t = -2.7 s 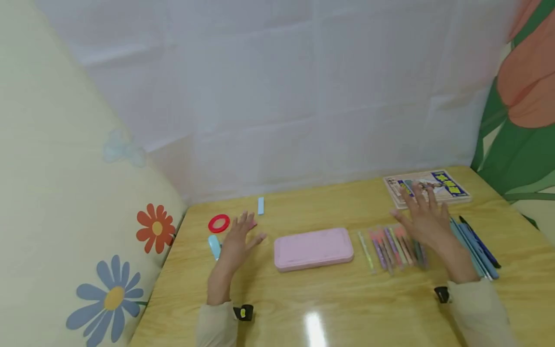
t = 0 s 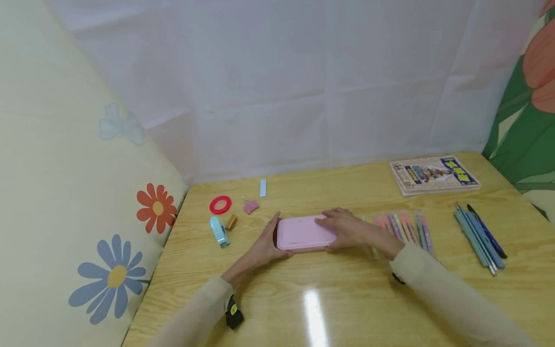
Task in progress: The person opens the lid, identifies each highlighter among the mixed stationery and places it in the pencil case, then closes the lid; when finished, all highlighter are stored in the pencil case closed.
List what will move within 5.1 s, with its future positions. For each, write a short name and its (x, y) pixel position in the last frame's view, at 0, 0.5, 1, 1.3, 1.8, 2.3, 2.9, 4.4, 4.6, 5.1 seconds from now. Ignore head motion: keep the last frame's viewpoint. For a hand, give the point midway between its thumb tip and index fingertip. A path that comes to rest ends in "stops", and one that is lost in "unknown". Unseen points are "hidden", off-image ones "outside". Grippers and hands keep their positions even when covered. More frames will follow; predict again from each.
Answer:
pink pencil case: (315, 233) (315, 233) (316, 228) (315, 221) stops
right hand: (303, 233) (303, 227) (307, 204) (306, 192) (314, 181) (316, 183) (316, 183) (332, 174) (352, 178) (360, 214)

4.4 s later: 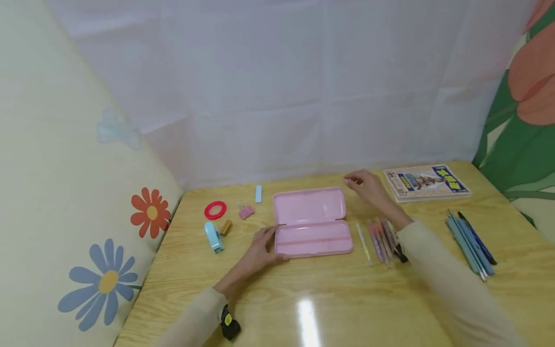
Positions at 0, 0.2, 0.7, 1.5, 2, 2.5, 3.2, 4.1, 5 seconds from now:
yellow highlighter: (363, 243) (363, 243) (363, 243) (362, 241) (362, 240) (363, 238) (338, 227) (300, 247) (301, 251)
right hand: (327, 180) (346, 183) (354, 220) (343, 244) (346, 245) (346, 240) (326, 230) (286, 247) (284, 251)

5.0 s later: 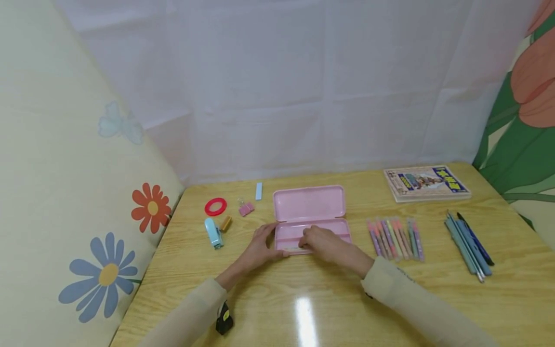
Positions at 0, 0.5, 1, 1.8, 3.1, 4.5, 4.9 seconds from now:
pink highlighter: (375, 241) (375, 241) (375, 241) (374, 241) (371, 239) (302, 242) (302, 243)
right hand: (284, 248) (285, 248) (308, 231) (354, 238) (351, 237) (289, 240) (286, 241)

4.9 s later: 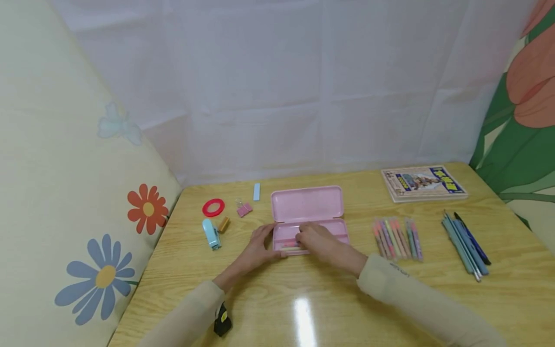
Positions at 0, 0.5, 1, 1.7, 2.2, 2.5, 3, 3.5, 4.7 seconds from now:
coral orange highlighter: (381, 244) (381, 244) (381, 244) (381, 244) (381, 244) (377, 245) (372, 246) (368, 247) (359, 226)
right hand: (284, 242) (283, 243) (284, 240) (357, 234) (362, 246) (357, 245) (357, 249) (356, 251) (347, 228)

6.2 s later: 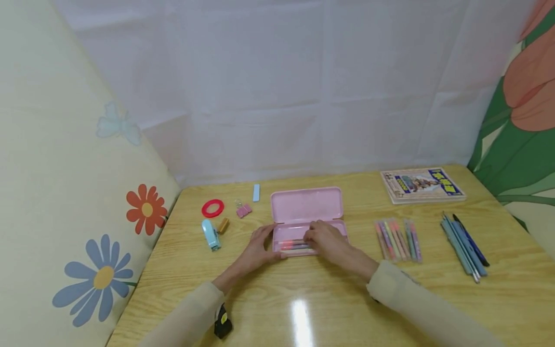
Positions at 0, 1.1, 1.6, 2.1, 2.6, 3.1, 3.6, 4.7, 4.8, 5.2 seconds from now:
peach highlighter: (382, 242) (382, 242) (381, 239) (376, 237) (355, 228) (320, 230) (303, 236) stops
right hand: (289, 240) (363, 249) (363, 246) (361, 242) (342, 231) (308, 229) (294, 233) (291, 236) (291, 236) (313, 228)

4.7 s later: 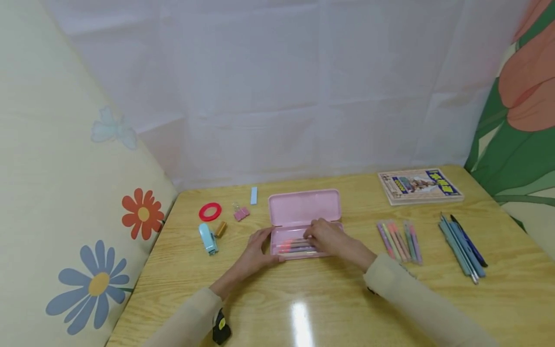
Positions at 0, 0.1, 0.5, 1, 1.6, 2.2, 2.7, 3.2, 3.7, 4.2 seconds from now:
purple highlighter: (385, 241) (385, 241) (385, 241) (385, 241) (385, 241) (382, 241) (378, 234) (330, 226) (302, 233) (299, 236)
right hand: (289, 239) (289, 239) (311, 231) (361, 240) (366, 251) (367, 250) (364, 240) (323, 231) (295, 235) (297, 236)

